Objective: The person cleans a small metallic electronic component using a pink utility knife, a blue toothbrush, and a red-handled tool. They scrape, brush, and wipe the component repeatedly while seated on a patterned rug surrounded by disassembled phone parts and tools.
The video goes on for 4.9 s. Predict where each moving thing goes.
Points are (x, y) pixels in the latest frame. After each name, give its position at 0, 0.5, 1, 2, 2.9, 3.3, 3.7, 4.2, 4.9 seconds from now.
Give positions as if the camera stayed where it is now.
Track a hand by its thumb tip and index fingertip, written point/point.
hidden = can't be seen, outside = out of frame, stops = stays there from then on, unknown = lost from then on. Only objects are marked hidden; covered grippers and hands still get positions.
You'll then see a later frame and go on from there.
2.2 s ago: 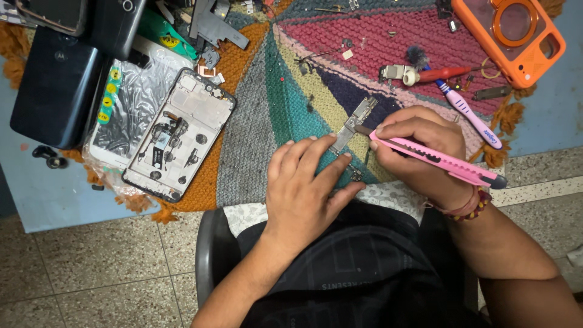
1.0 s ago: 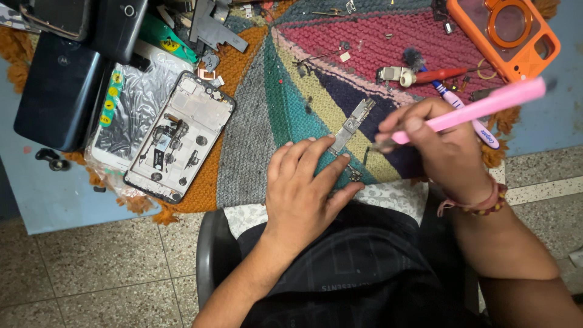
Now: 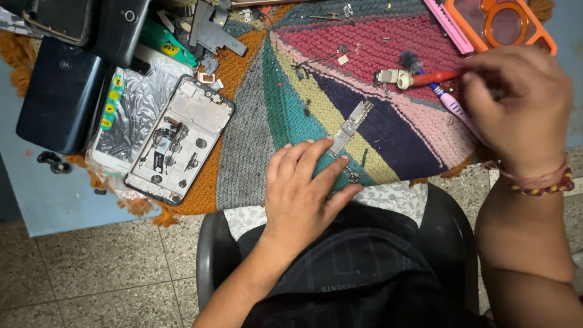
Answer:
blue and pink toothbrush: (452, 105) (452, 105) (452, 105) (452, 105) (452, 105) (452, 105) (452, 105) (523, 102) (471, 136)
red-handled screwdriver: (437, 77) (432, 78) (431, 102) (404, 123) (405, 124) (405, 126) (441, 98) (474, 63) (474, 63)
left hand: (358, 190)/(342, 159) (357, 189)/(342, 158) (358, 218)/(344, 180) (211, 156)/(211, 160) (204, 152)/(205, 157) (209, 151)/(210, 156) (216, 151)/(216, 157) (255, 209)/(246, 214) (348, 197)/(341, 148)
right hand: (478, 82)/(476, 69) (467, 87)/(460, 75) (452, 117)/(442, 90) (428, 137)/(420, 119) (429, 137)/(421, 119) (430, 140)/(422, 121) (463, 117)/(467, 103) (472, 112)/(486, 98) (446, 155)/(445, 136)

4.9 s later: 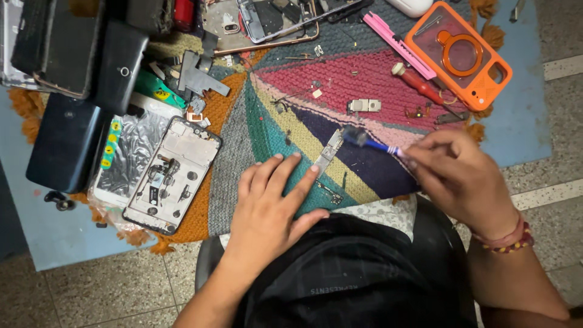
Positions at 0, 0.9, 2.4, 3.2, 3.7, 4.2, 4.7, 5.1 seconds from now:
blue and pink toothbrush: (395, 151) (379, 156) (383, 172) (387, 160) (372, 177) (373, 170) (376, 167) (378, 163)
right hand: (414, 169)/(408, 152) (399, 177)/(378, 154) (389, 186)/(395, 168) (393, 177)/(380, 156) (385, 186)/(373, 163) (388, 185)/(371, 164) stops

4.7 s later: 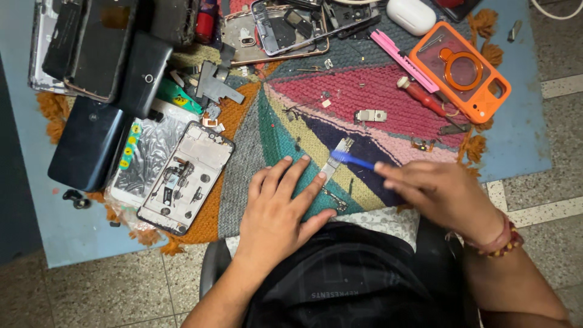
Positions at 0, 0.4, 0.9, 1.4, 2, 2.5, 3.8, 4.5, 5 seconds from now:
blue and pink toothbrush: (383, 169) (384, 166) (381, 172) (379, 174) (383, 164) (380, 169) (382, 165) (384, 163) (389, 153)
left hand: (332, 215)/(320, 176) (332, 213)/(321, 175) (332, 212)/(322, 174) (331, 212)/(321, 173) (331, 213)/(321, 174) (331, 212)/(321, 175) (324, 204)/(320, 181) stops

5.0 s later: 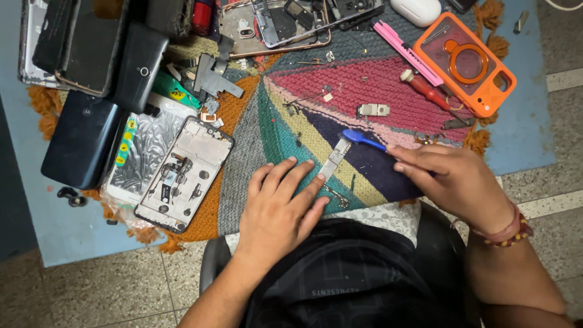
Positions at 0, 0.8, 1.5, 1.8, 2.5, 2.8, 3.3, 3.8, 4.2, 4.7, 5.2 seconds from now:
pink utility knife: (409, 54) (409, 54) (409, 54) (409, 54) (409, 54) (409, 54) (409, 54) (401, 58) (407, 57) (416, 57) (463, 87)
blue and pink toothbrush: (392, 151) (390, 157) (388, 171) (397, 154) (435, 83) (432, 76) (396, 91) (388, 101) stops
left hand: (324, 202)/(321, 178) (324, 201)/(319, 178) (323, 201)/(320, 178) (323, 201)/(320, 178) (328, 197)/(324, 169) (331, 193)/(328, 170) (323, 193)/(329, 175) (339, 173)/(335, 149) (336, 176)/(334, 165) (337, 188)/(334, 164) (333, 186)/(334, 164)
right hand: (398, 178)/(385, 157) (394, 181)/(383, 160) (398, 186)/(388, 164) (404, 170)/(400, 147) (444, 107)/(447, 90) (439, 99)/(439, 82) (403, 110)/(409, 92) (434, 88)/(436, 79) (432, 89)/(437, 85) (447, 82)/(445, 80) (439, 141)/(449, 107)

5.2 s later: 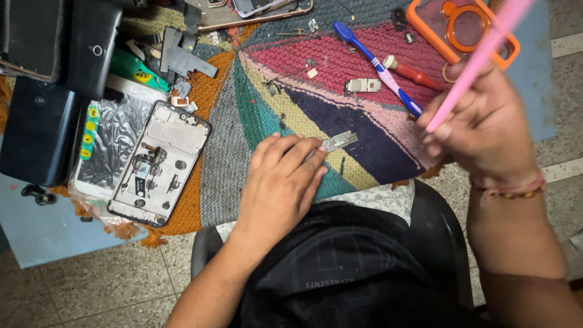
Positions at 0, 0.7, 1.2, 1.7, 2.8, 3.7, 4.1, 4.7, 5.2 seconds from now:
pink utility knife: (477, 62) (437, 157) (435, 160) (431, 158) (414, 193) (420, 185) (410, 197) (409, 197) (426, 175)
right hand: (441, 121)/(454, 81) (376, 152)/(387, 151) (384, 162)/(388, 164) (382, 164)/(387, 165) (371, 179)/(375, 176) (374, 179)/(379, 176) (372, 184)/(374, 177) (373, 184)/(375, 177) (379, 170)/(384, 169)

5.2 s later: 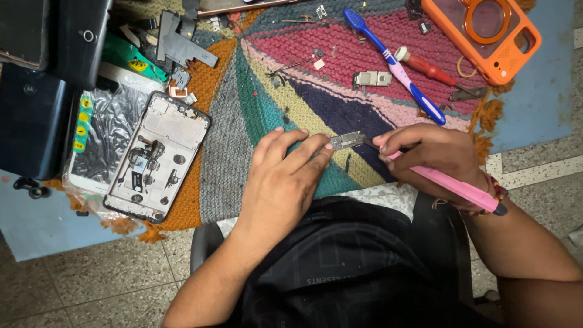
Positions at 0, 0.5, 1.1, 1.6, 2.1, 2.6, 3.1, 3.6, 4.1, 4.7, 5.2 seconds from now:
pink utility knife: (443, 180) (441, 181) (446, 164) (461, 117) (462, 128) (459, 110) (476, 120) (474, 107) (469, 82) (471, 85) (471, 90)
narrow metallic phone circuit board: (335, 143) (336, 143) (336, 143) (337, 144) (332, 149) (325, 139) (329, 146) stops
left hand: (322, 169)/(329, 148) (321, 169)/(329, 148) (320, 170)/(329, 148) (321, 171)/(330, 148) (320, 166)/(331, 141) (314, 154)/(310, 113) (330, 158)/(334, 129) (323, 154)/(335, 130) stops
right hand: (389, 168)/(395, 167) (388, 171)/(394, 168) (390, 160)/(395, 155) (396, 133)/(421, 117) (395, 133)/(417, 118) (391, 125)/(414, 99) (396, 123)/(428, 97) (387, 116)/(421, 91) (383, 111)/(417, 87) (386, 114)/(422, 89) (382, 115)/(419, 92)

